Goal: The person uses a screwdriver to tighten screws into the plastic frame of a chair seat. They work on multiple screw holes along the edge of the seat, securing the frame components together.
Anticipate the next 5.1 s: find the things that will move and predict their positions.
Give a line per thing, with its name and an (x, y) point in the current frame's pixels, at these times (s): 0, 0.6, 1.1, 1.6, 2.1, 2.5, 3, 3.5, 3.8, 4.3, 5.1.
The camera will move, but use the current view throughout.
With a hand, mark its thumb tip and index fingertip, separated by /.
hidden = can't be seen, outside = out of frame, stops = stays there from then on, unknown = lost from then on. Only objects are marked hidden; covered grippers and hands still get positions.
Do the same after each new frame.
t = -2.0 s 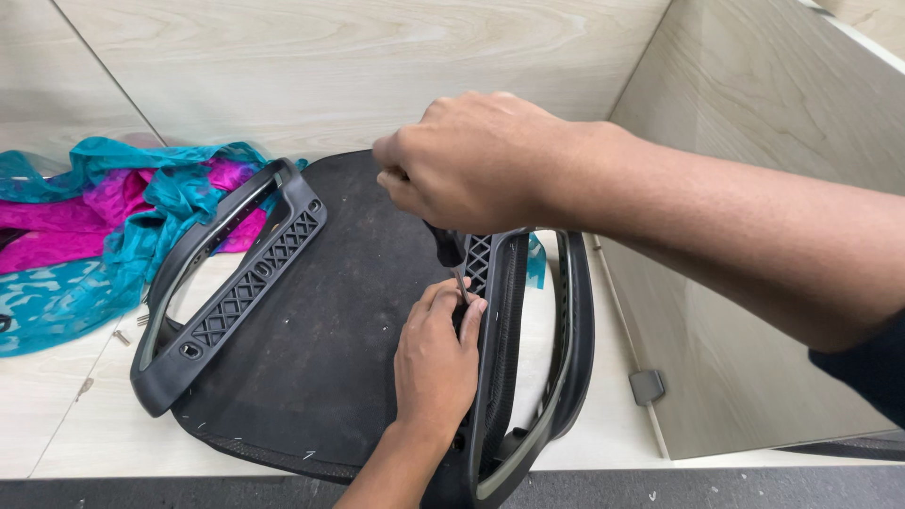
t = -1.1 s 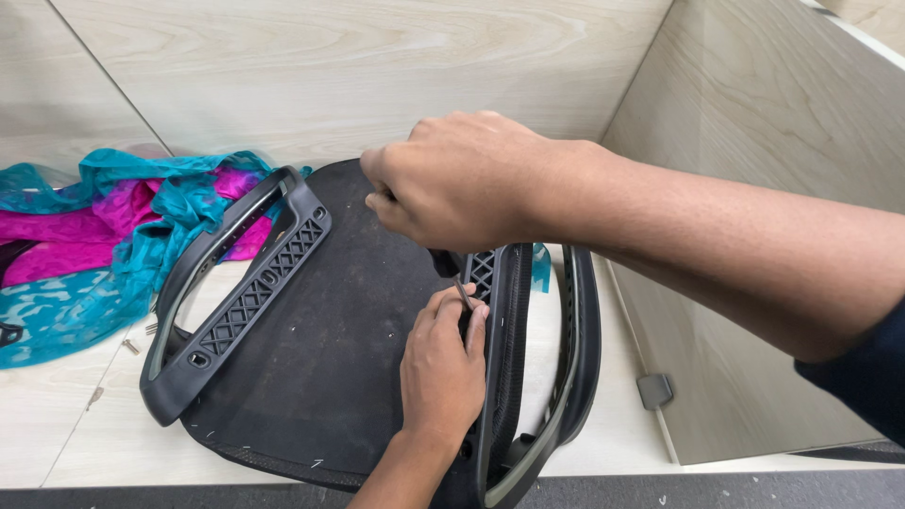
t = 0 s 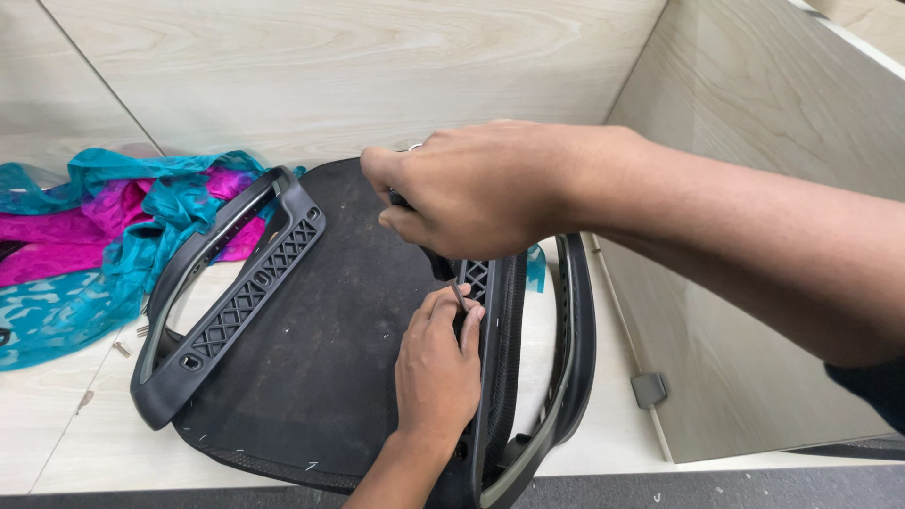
black-handled screwdriver: (437, 260) (439, 271) (445, 260) (446, 253) (444, 258) (447, 254) (455, 247) (458, 248) (456, 248) (445, 255) (454, 252)
right hand: (387, 215)/(417, 200) (368, 216)/(422, 215) (376, 204)/(440, 204) (387, 195)/(443, 197) (387, 200)/(424, 197) (383, 194)/(439, 197) (400, 185)/(453, 191) (420, 188)/(440, 182) (415, 193)/(457, 189) (386, 196)/(434, 198) (398, 189)/(442, 191)

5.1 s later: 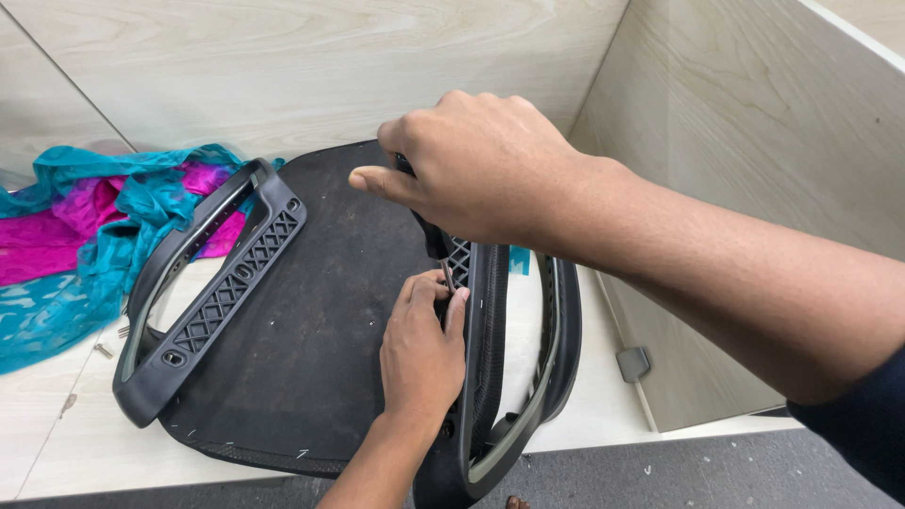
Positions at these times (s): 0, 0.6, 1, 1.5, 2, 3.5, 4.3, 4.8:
right hand: (372, 174)/(419, 176) (377, 168)/(398, 173) (388, 169)/(422, 178) (377, 177)/(395, 173) (388, 167)/(406, 168) (387, 171)/(426, 177) (398, 164)/(439, 169) (372, 185)/(413, 175)

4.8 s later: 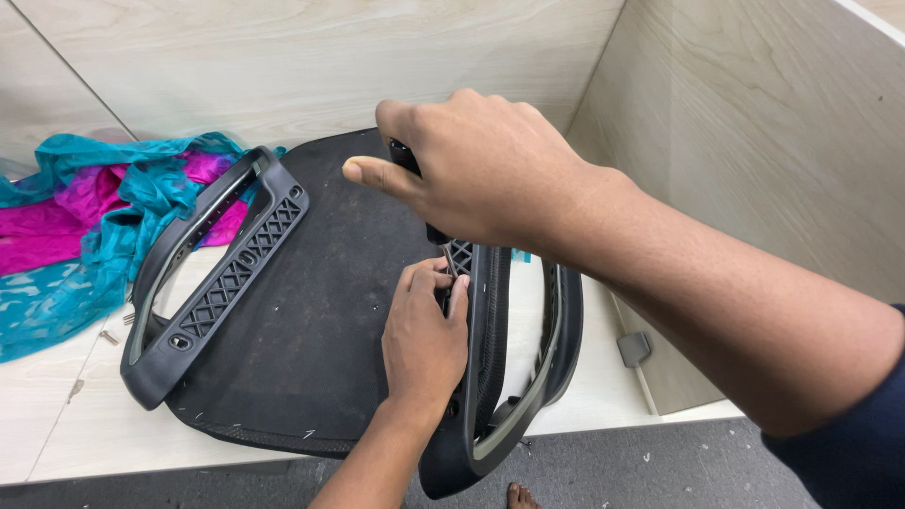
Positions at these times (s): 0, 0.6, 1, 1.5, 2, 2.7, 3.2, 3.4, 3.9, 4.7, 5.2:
black-handled screwdriver: (436, 230) (440, 224) (438, 230) (439, 230) (437, 230) (443, 219) (448, 219) (442, 229) (439, 235) (446, 219) (447, 215)
left hand: (463, 282)/(453, 291) (462, 284)/(452, 286) (463, 282)/(452, 282) (466, 281)/(450, 281) (512, 310)/(435, 266) (495, 296)/(439, 268) stops
right hand: (374, 166)/(415, 157) (402, 147)/(409, 148) (393, 160)/(415, 157) (395, 150)/(418, 151) (397, 153)/(411, 152) (387, 156)/(433, 156) (399, 154)/(434, 159) (399, 154)/(410, 149) (380, 152)/(408, 149) (415, 154)/(422, 147) (415, 149)/(434, 148)

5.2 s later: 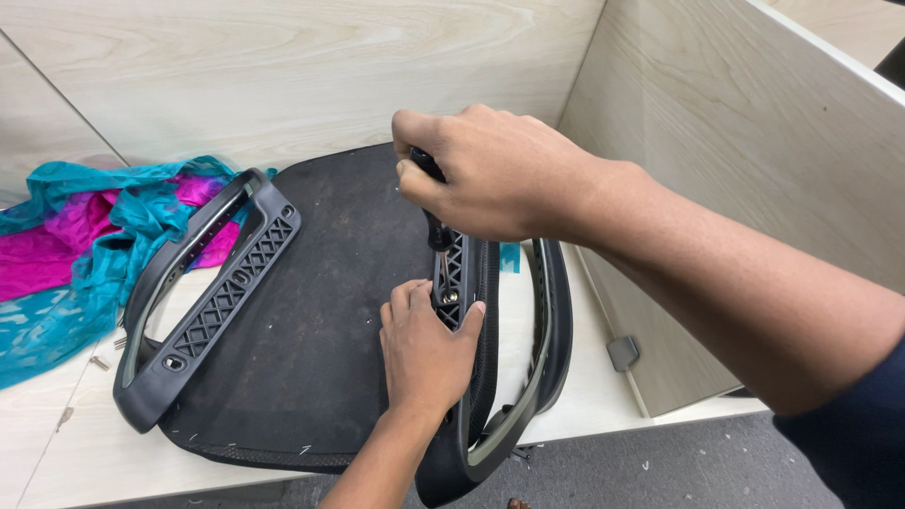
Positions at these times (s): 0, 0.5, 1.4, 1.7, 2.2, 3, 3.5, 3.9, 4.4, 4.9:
right hand: (405, 167)/(423, 165) (411, 167)/(439, 176) (396, 169)/(430, 166) (397, 165)/(419, 162) (401, 165)/(429, 161) (398, 161)/(410, 154) (392, 158)/(420, 156) (414, 151)/(433, 160) (409, 154)/(439, 157) (380, 167)/(426, 167)

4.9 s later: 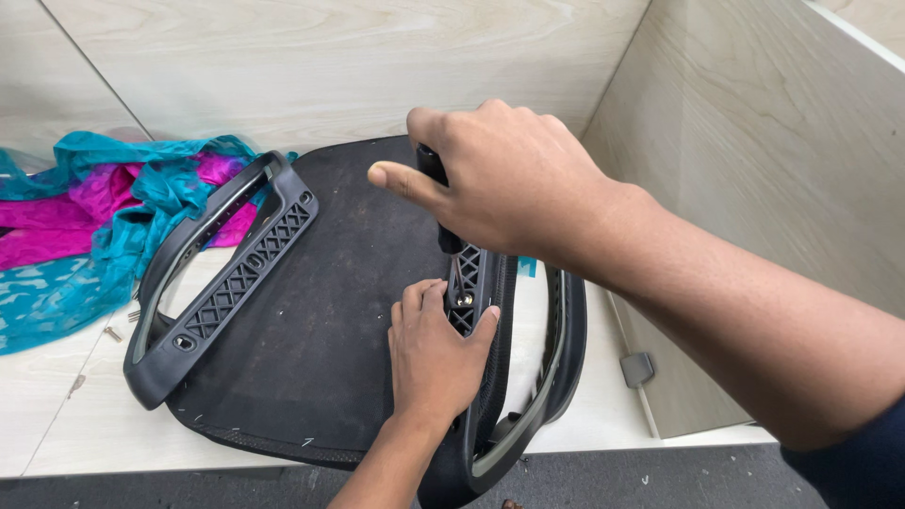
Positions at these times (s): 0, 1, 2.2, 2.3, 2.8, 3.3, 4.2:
right hand: (395, 167)/(443, 168) (436, 162)/(501, 184) (419, 163)/(443, 150) (406, 160)/(451, 154) (435, 166)/(443, 174) (427, 163)/(458, 160) (418, 148)/(455, 158)

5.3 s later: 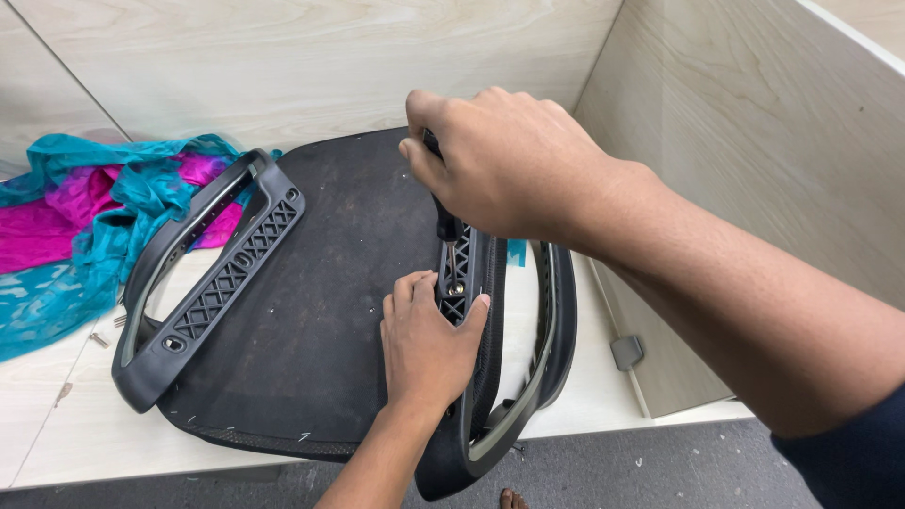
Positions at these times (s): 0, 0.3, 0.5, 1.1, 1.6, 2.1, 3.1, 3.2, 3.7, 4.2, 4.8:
left hand: (486, 301)/(431, 279) (486, 302)/(432, 278) (486, 302)/(432, 278) (486, 301)/(431, 277) (486, 304)/(433, 279) (486, 303)/(432, 281) (487, 302)/(432, 275) (488, 301)/(432, 276) (488, 303)/(432, 275) (487, 303)/(431, 276) (486, 306)/(452, 275)
right hand: (412, 143)/(432, 146) (404, 153)/(451, 165) (415, 154)/(437, 154) (413, 166)/(423, 156) (407, 156)/(423, 147) (410, 151)/(433, 151) (405, 142)/(439, 147) (414, 146)/(430, 142) (400, 148)/(418, 146) (399, 147)/(407, 156) (417, 155)/(423, 159)

